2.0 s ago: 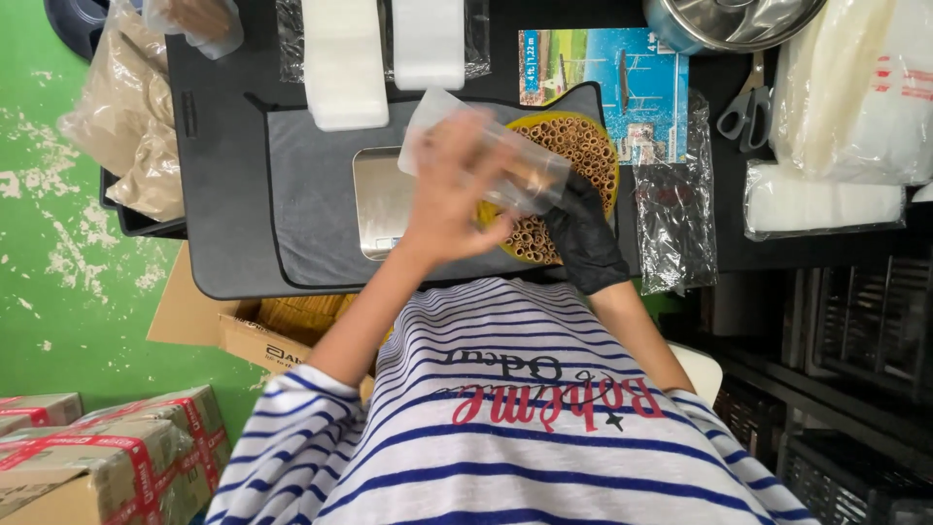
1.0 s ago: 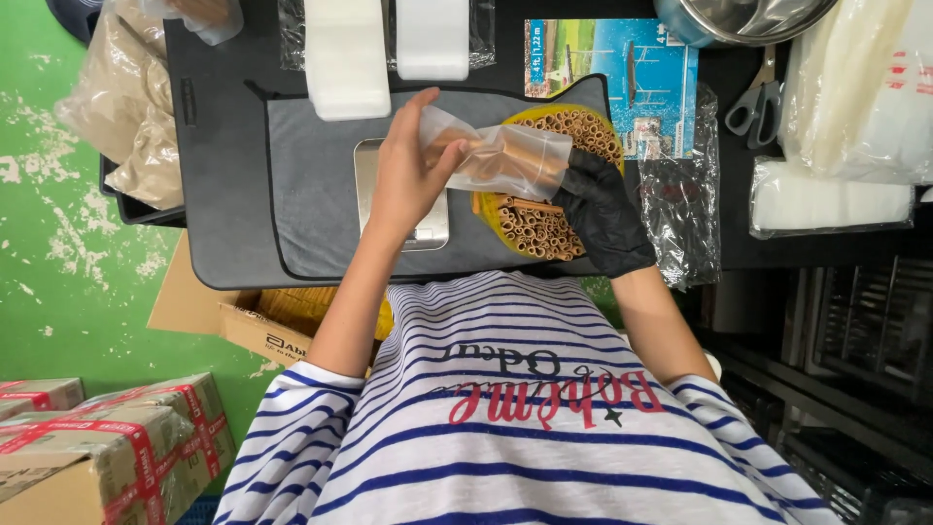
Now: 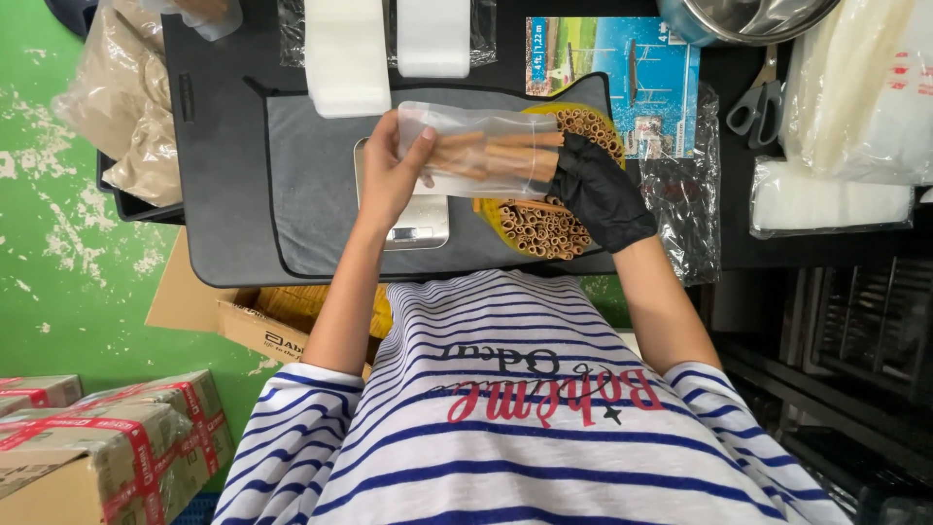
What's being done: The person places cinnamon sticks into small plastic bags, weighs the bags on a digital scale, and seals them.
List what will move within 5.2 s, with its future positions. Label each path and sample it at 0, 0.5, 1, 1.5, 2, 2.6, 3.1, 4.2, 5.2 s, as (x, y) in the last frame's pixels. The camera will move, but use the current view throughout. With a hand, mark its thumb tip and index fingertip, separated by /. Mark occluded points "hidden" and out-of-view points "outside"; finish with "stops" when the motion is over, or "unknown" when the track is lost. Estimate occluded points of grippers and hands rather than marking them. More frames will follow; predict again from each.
translucent plastic zip pouch: (478, 150) (485, 146) (489, 151) (488, 141) (477, 161) (474, 138) (476, 141) (452, 130) (459, 86)
bunch of cinnamon sticks: (513, 157) (512, 152) (506, 152) (498, 140) (481, 160) (478, 142) (481, 139) (453, 133) (458, 69)
left hand: (430, 131)/(425, 117) (448, 136)/(432, 105) (443, 126)/(433, 97) (407, 125)/(395, 123) (389, 144)/(397, 154) (385, 131)/(389, 139) (426, 129)/(390, 116) (397, 106)/(383, 107) (461, 65)/(445, 42)
right hand: (545, 150)/(529, 130) (555, 165)/(562, 121) (546, 168)/(537, 133) (528, 148)/(536, 119) (518, 178)/(510, 161) (537, 150)/(532, 117) (558, 152)/(564, 126) (496, 155)/(495, 127) (471, 169)/(480, 147)

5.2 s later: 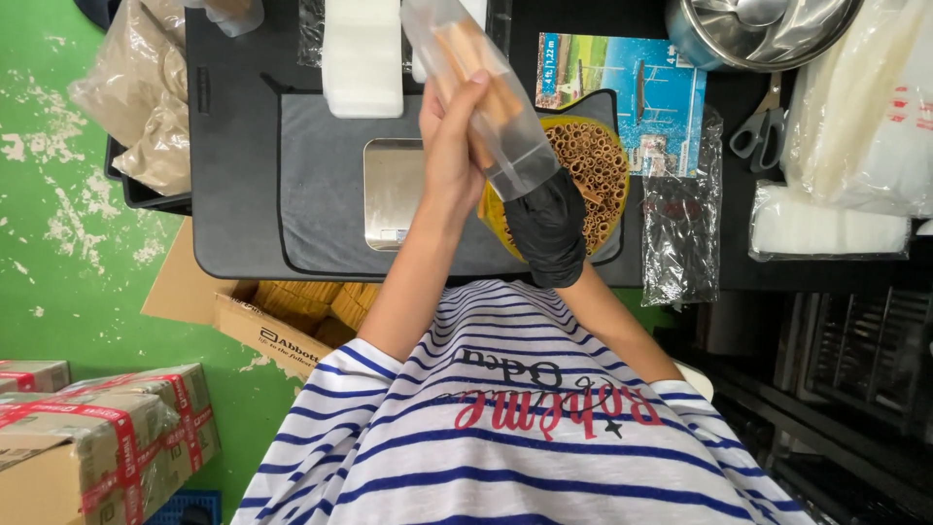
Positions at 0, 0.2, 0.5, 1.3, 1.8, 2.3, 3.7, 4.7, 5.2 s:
translucent plastic zip pouch: (478, 96) (478, 99) (465, 110) (403, 186) (403, 186) (421, 172) (438, 182) (401, 149) (242, 61)
bunch of cinnamon sticks: (478, 80) (478, 85) (457, 101) (407, 180) (407, 180) (423, 165) hidden (399, 156) (244, 63)
left hand: (483, 77)/(468, 54) (468, 78)/(466, 79) (490, 104)/(455, 116) (330, 214)/(386, 231) (342, 210)/(325, 194) (427, 192)/(415, 148) (434, 170)/(429, 179) (393, 134)/(400, 136) (221, 65)/(228, 63)
right hand: (485, 177)/(495, 156) (486, 176)/(496, 158) (474, 148)/(483, 132) (563, 218)/(565, 212) (595, 204)/(596, 194) (551, 186)/(564, 154) (457, 176)/(463, 157) (459, 148)/(467, 142) (479, 142)/(502, 97)

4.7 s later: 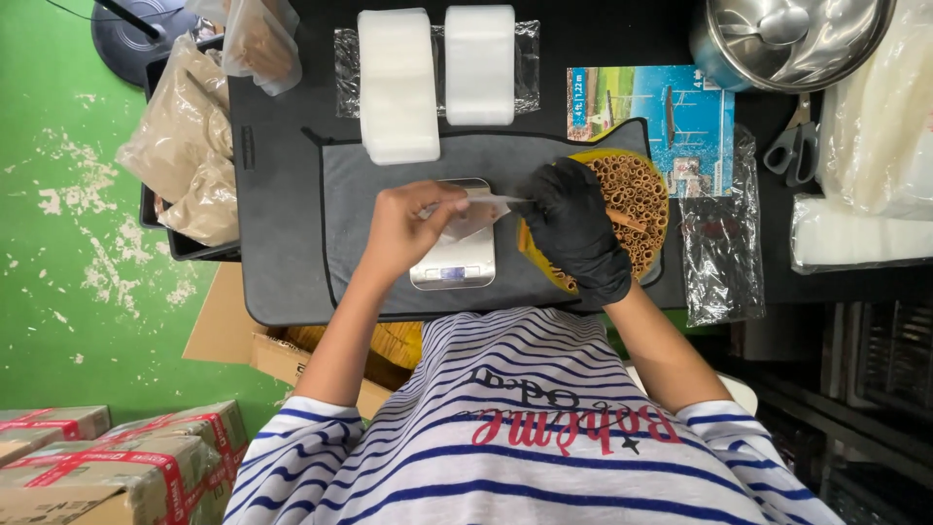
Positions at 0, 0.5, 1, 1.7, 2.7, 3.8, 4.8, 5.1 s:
translucent plastic zip pouch: (472, 213) (303, 132) (267, 64) (275, 82) stops
translucent plastic zip pouch: (480, 66) (480, 66) (480, 66) (477, 59) (549, 241) (524, 171) (564, 219) (574, 221)
bunch of cinnamon sticks: (469, 219) (305, 134) (266, 67) (275, 74) stops
left hand: (465, 200)/(472, 201) (283, 137)/(287, 133) (230, 82)/(228, 65) (477, 131)/(478, 108) (583, 238)/(572, 253) (558, 235)/(558, 233) (495, 203)/(475, 183) (503, 208)/(496, 189)
right hand: (517, 200)/(526, 194) (539, 196)/(560, 153) (599, 235)/(607, 213) (612, 248)/(619, 220) (561, 253)/(561, 258) (577, 227)/(572, 225) (582, 257)/(585, 241) (580, 262)/(588, 251)

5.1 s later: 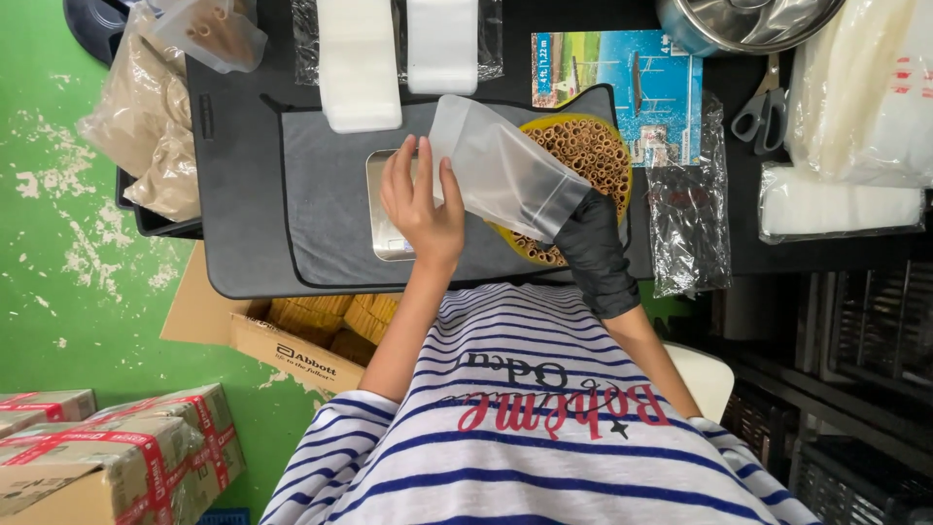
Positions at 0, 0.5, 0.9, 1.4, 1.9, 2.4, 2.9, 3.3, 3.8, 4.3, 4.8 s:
translucent plastic zip pouch: (504, 168) (523, 182) (527, 160) (436, 199) (426, 211) (450, 203) (444, 211) (447, 207) (445, 214) (438, 220) (431, 221)
single cinnamon stick: hidden hidden hidden hidden (577, 186) (516, 204) hidden hidden hidden hidden hidden
left hand: (440, 160)/(427, 137) (454, 171)/(447, 168) (523, 223)/(494, 87) (472, 206)/(424, 145) (456, 229)/(404, 176) (485, 237)/(485, 161) (476, 238)/(456, 163) (479, 239)/(476, 169) (478, 241)/(457, 172) (471, 245)/(443, 175) (461, 245)/(433, 174)
right hand: (513, 211)/(523, 203) (552, 218)/(560, 202) (554, 185)/(557, 150) (576, 160)/(575, 145) (598, 199)/(597, 182) (536, 208)/(529, 189) (571, 211)/(562, 193) (560, 214)/(557, 197) (551, 180)/(545, 166) (501, 209)/(515, 179) (560, 180)/(568, 181)

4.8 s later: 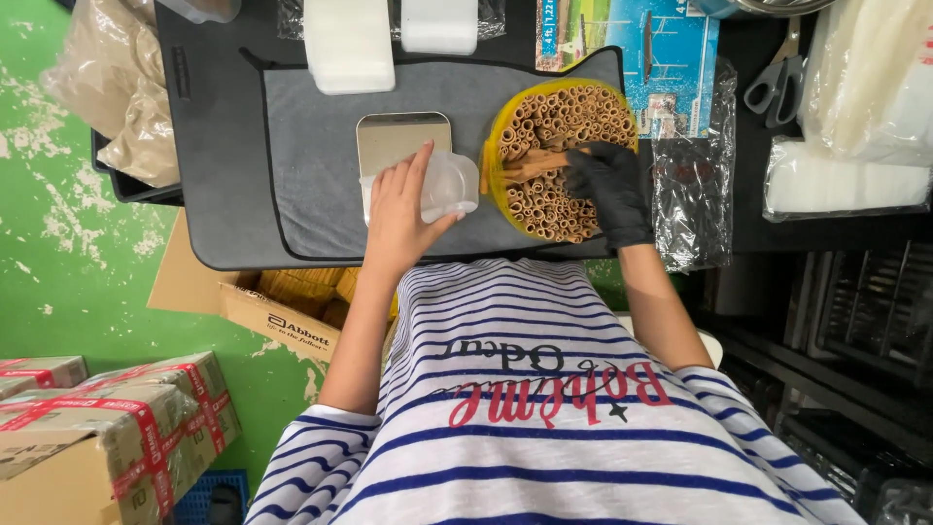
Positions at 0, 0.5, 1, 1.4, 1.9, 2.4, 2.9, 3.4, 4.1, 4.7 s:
translucent plastic zip pouch: (427, 191) (446, 187) (444, 173) (447, 183) (445, 169) (442, 191) (433, 193) (433, 191) (439, 193) (445, 195)
bunch of cinnamon sticks: (539, 162) (571, 151) (552, 173) (483, 184) (447, 172) (441, 194) (433, 198) (433, 195) (436, 199) (443, 198)
left hand: (459, 218)/(429, 140) (477, 217)/(455, 138) (476, 206)/(482, 133) (488, 213)/(511, 145) (461, 196)/(422, 124) (458, 213)/(417, 145) (451, 216)/(405, 148) (450, 213)/(405, 146) (455, 216)/(413, 148) (457, 219)/(427, 148)
right hand: (565, 150)/(573, 151) (581, 145)/(590, 152) (563, 173)/(578, 150) (507, 184)/(500, 164) (581, 133)/(590, 111) (485, 155)/(508, 120) (491, 163)/(506, 127) (493, 157)/(513, 127) (495, 161)/(500, 140) (503, 163)/(516, 143)

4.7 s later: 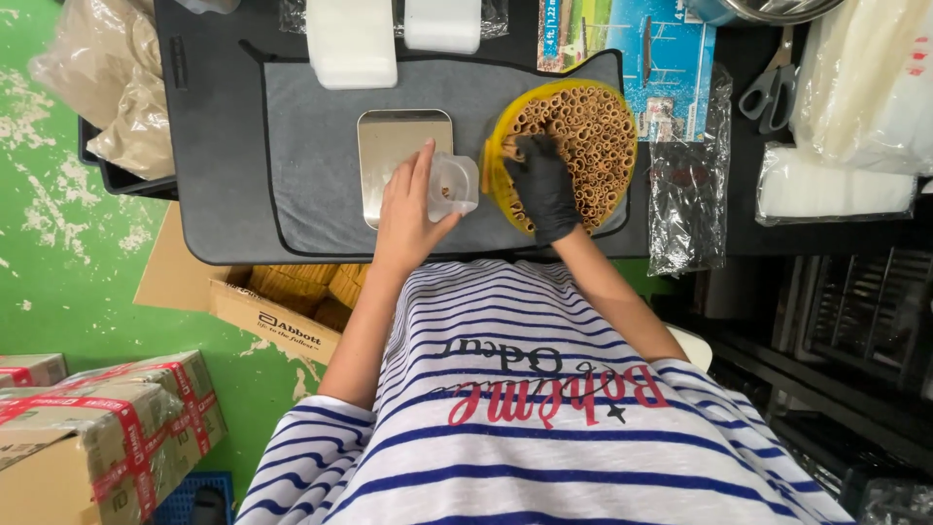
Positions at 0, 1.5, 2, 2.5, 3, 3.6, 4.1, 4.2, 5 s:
translucent plastic zip pouch: (448, 188) (482, 159) (490, 160) (497, 136) (494, 121) (491, 112) (486, 107) (486, 111) (473, 117)
bunch of cinnamon sticks: (531, 147) (603, 157) (552, 166) (560, 155) (536, 143) (534, 129) (531, 118) (532, 124) (506, 121)
left hand: (459, 213)/(431, 141) (503, 194)/(516, 113) (518, 204)/(554, 121) (539, 170)/(591, 106) (452, 74)/(375, 23) (442, 104)/(417, 112) (444, 97)/(419, 87) (444, 99)/(419, 86) (381, 81)/(408, 82)
right hand: (504, 160)/(517, 140) (615, 157)/(628, 142) (556, 172)/(570, 145) (576, 158)/(583, 132) (565, 158)/(568, 126) (565, 141)/(569, 110) (564, 138)/(559, 94) (558, 146)/(544, 103) (536, 153)/(527, 104)

